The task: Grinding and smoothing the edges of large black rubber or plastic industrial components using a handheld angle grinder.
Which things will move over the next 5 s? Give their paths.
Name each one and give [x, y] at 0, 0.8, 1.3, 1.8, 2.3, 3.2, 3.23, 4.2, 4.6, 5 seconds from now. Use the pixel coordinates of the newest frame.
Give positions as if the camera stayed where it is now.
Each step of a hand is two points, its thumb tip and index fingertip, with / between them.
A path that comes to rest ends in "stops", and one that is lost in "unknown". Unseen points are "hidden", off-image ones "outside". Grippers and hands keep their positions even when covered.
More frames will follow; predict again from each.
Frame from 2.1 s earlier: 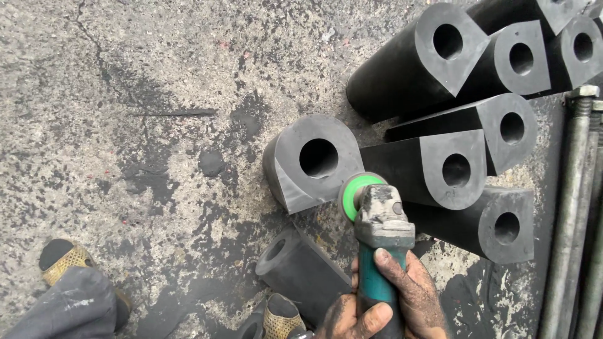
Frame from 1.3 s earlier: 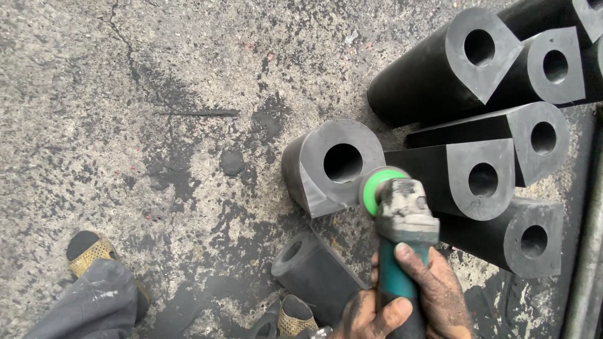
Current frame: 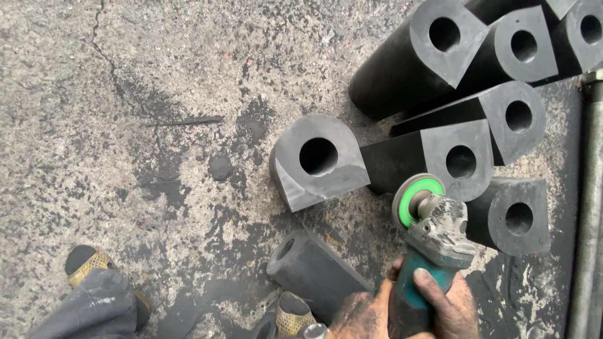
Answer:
teal angle grinder with green disc: [435, 254] [401, 278] [355, 277] [359, 268] [367, 259] [384, 247] [387, 247] [392, 233] [390, 220] [386, 214]
black D-shaped rubber block with hole: [318, 163] [301, 166] [306, 170] [307, 172] [307, 172] [304, 174] stops
left hand: [414, 324]/[392, 275] [295, 151]/[299, 118] [305, 135]/[321, 120] [306, 135]/[322, 116] [305, 136]/[321, 115] [303, 135]/[319, 110] [303, 136]/[319, 110] [305, 141]/[323, 119] stops
right hand: [423, 269]/[417, 254] [378, 300]/[409, 281] [339, 304]/[368, 258] [344, 296]/[373, 252] [347, 289]/[375, 248] [358, 274]/[387, 236] [361, 271]/[391, 239] [368, 259]/[395, 237] [362, 247]/[385, 224] [363, 246]/[384, 216]

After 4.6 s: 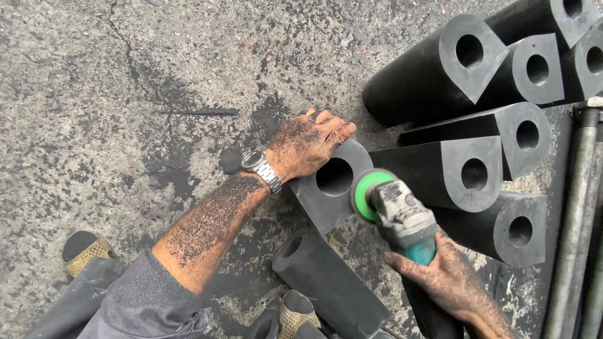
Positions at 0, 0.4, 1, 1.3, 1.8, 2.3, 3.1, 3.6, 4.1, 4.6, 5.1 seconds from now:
teal angle grinder with green disc: [412, 232] [411, 225] [406, 245] [414, 244] [412, 255] [421, 245] [372, 284] [357, 247] [376, 269] [405, 264] [420, 254]
left hand: [332, 146]/[353, 127] [334, 143]/[353, 126] [332, 147]/[354, 125] [334, 142]/[353, 124] [332, 140]/[353, 124] [332, 140]/[351, 121] [329, 140]/[350, 116] [325, 124]/[341, 95] [323, 128]/[343, 108] [325, 184]/[276, 156] [314, 178]/[291, 133]
right hand: [386, 257]/[403, 234] [389, 256]/[404, 226] [383, 271]/[398, 233] [395, 276]/[407, 249] [387, 281]/[408, 258] [396, 271]/[416, 258] [363, 312]/[387, 263] [340, 276]/[364, 237] [360, 298]/[375, 255] [385, 288]/[399, 249] [397, 279]/[412, 256]

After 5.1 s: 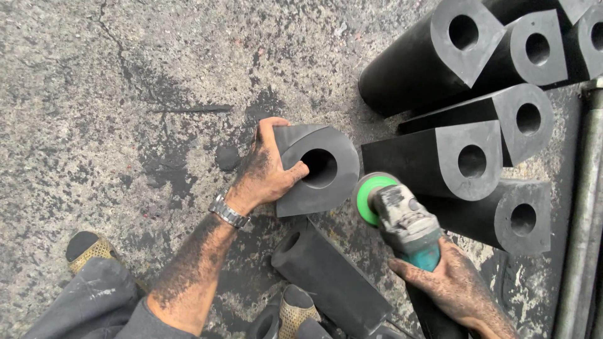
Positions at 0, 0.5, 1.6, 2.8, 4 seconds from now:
teal angle grinder with green disc: [416, 239] [362, 282] [380, 269] [380, 266] [379, 245]
black D-shaped rubber block with hole: [315, 169] [307, 160] [310, 163] [308, 163] [305, 160]
left hand: [306, 166]/[282, 122] [302, 156]/[302, 109] stops
right hand: [392, 264]/[409, 242] [353, 307]/[385, 260] [364, 292]/[384, 246] [366, 288]/[383, 241] [371, 278]/[386, 227]

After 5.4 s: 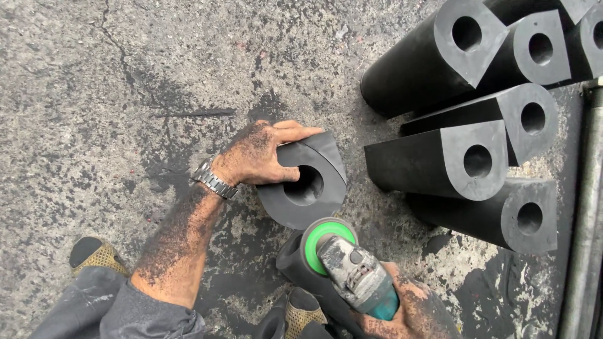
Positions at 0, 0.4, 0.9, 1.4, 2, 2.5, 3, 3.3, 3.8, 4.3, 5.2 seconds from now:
teal angle grinder with green disc: [371, 290] [387, 279] [377, 287] [389, 255] [379, 263] [401, 245] [438, 242] [431, 256] [369, 244] [320, 231] [324, 214]
black D-shaped rubber block with hole: [303, 180] [306, 182] [306, 179] [305, 181] [305, 179] [305, 179] [308, 177] [329, 182] [344, 191] stops
left hand: [293, 177]/[320, 129] [295, 179]/[322, 129] [303, 172]/[323, 127] [313, 146]/[318, 135] [312, 143]/[318, 135] [312, 142]/[319, 134] [302, 174]/[318, 128] [324, 184]/[295, 144] [316, 251]/[300, 228] [296, 281]/[286, 264] [309, 276]/[301, 250]
right hand: outside/[391, 312] [378, 304]/[396, 257] [365, 309]/[379, 258] [372, 284]/[387, 249] [369, 292]/[382, 242] [381, 273]/[395, 238] [413, 263]/[437, 250] [421, 289]/[418, 261] [364, 302]/[360, 249] [328, 284]/[323, 246] [323, 262]/[321, 221]

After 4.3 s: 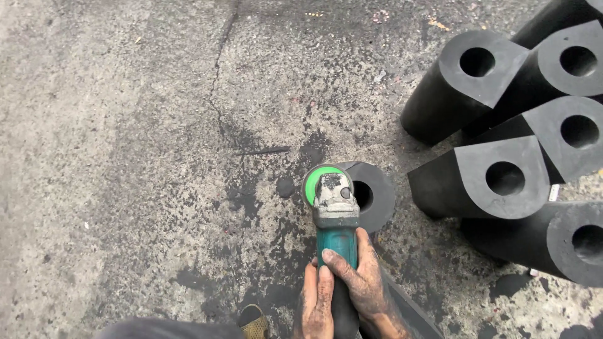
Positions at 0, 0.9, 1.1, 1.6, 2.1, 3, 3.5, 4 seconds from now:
teal angle grinder with green disc: [336, 222] [334, 203] [325, 199] [341, 200] [330, 198] [411, 205] [393, 193] [396, 188]
left hand: [318, 265]/[318, 260] [319, 250]/[323, 240] [317, 247]/[323, 238] [323, 244]/[325, 236] [321, 242]/[326, 236] [407, 252]/[399, 246] [390, 238]/[388, 233] [389, 228]/[389, 228]
right hand: [328, 249]/[335, 231] [322, 231]/[334, 210] [318, 231]/[333, 209] [328, 223]/[339, 210] [325, 223]/[340, 208] [408, 221]/[400, 219] [387, 207]/[385, 210] [390, 200]/[386, 207]

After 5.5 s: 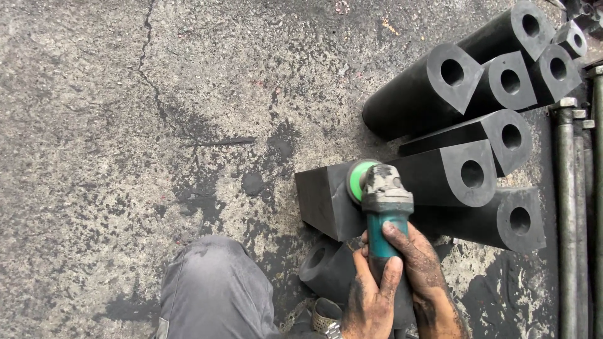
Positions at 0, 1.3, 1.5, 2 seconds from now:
teal angle grinder with green disc: [387, 208] [433, 227] [416, 220] [399, 204]
left hand: [398, 258]/[376, 249] [427, 275]/[397, 266] [422, 272]/[393, 262] [398, 254]/[378, 248]
right hand: [388, 225]/[374, 228] [433, 239]/[406, 242] [421, 231]/[398, 237] [398, 216]/[381, 223]

